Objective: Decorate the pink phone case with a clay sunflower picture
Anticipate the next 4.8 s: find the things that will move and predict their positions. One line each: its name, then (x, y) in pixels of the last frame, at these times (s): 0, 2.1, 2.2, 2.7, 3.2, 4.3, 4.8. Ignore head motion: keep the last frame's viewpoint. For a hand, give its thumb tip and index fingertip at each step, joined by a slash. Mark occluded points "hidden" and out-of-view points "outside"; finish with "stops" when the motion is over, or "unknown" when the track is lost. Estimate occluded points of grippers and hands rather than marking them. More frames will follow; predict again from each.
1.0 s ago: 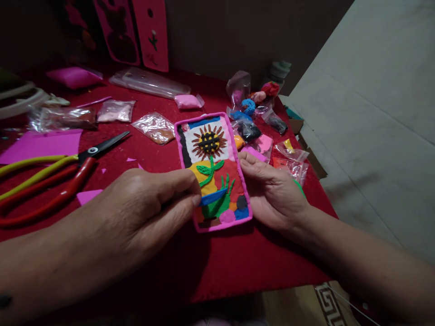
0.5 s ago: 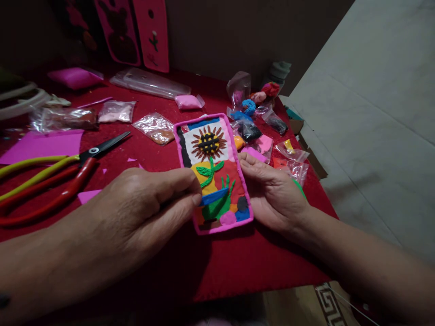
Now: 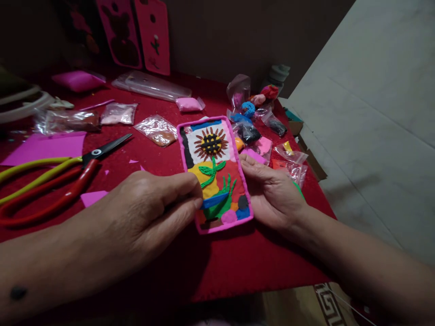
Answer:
pink phone case with clay sunflower: (215, 175) (212, 152) (214, 144) (235, 143) (235, 120) (252, 118) (238, 133)
blue plastic sculpting tool: (213, 200) (171, 135) (169, 131) (151, 145) (148, 158) (160, 150) (160, 150)
pink plastic sculpting tool: hidden hidden hidden (186, 185) (186, 185) (193, 171) (152, 88)
left hand: (201, 200)/(206, 215) (194, 139)/(192, 146) (194, 134)/(186, 148) (146, 113)/(171, 130) (169, 146)/(149, 147) (190, 184)/(183, 176) (156, 122)/(148, 134)
right hand: (235, 163)/(239, 161) (245, 151)/(233, 143) (247, 150)/(234, 142) (259, 137)/(260, 134) (258, 115)/(256, 114) (281, 117)/(283, 114) (261, 130)/(265, 129)

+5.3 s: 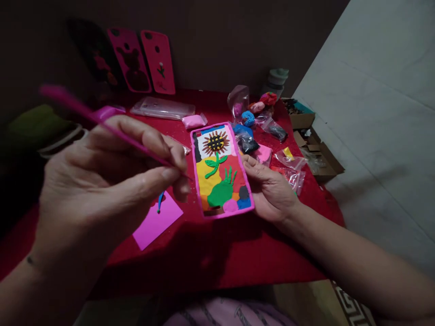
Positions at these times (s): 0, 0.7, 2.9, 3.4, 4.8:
pink phone case with clay sunflower: (222, 170) (218, 175) (219, 161) (217, 163) (215, 165)
pink plastic sculpting tool: hidden (150, 148) (138, 193) (170, 205) (179, 195)
left hand: (183, 171)/(177, 162) (193, 176)/(207, 177) (167, 186)/(189, 183) (193, 198)/(208, 202) (196, 192)/(208, 201)

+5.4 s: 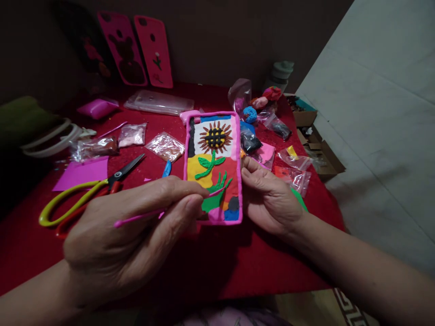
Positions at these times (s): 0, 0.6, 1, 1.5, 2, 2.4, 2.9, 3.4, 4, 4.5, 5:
left hand: (192, 200)/(211, 204) (192, 200)/(209, 207) (188, 201)/(206, 209) (189, 200)/(206, 209) (191, 200)/(206, 207) (191, 198)/(206, 206) (207, 210)/(210, 191) (191, 200)/(207, 209) (215, 208)/(214, 191) (187, 199)/(206, 208) (189, 198)/(206, 208)

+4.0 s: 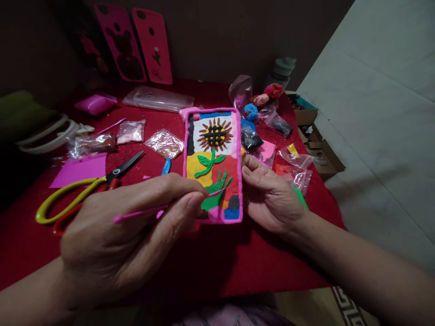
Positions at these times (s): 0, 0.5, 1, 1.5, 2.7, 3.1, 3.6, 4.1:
left hand: (215, 206)/(214, 188) (187, 196)/(206, 206) (188, 195)/(206, 206) (188, 198)/(206, 205) (191, 194)/(207, 203) (191, 197)/(207, 207) (191, 198)/(208, 208) (188, 195)/(207, 206)

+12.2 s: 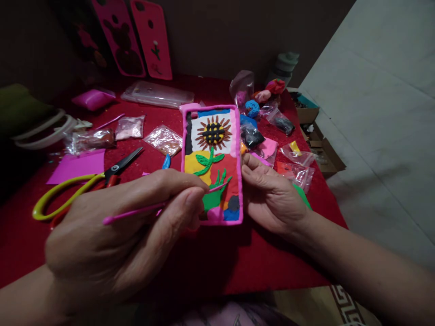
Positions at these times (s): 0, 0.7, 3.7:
pink phone case with clay sunflower: (212, 164) (212, 164) (204, 184)
right hand: (237, 168)/(245, 167) (237, 168)/(244, 167) (236, 179)/(236, 173)

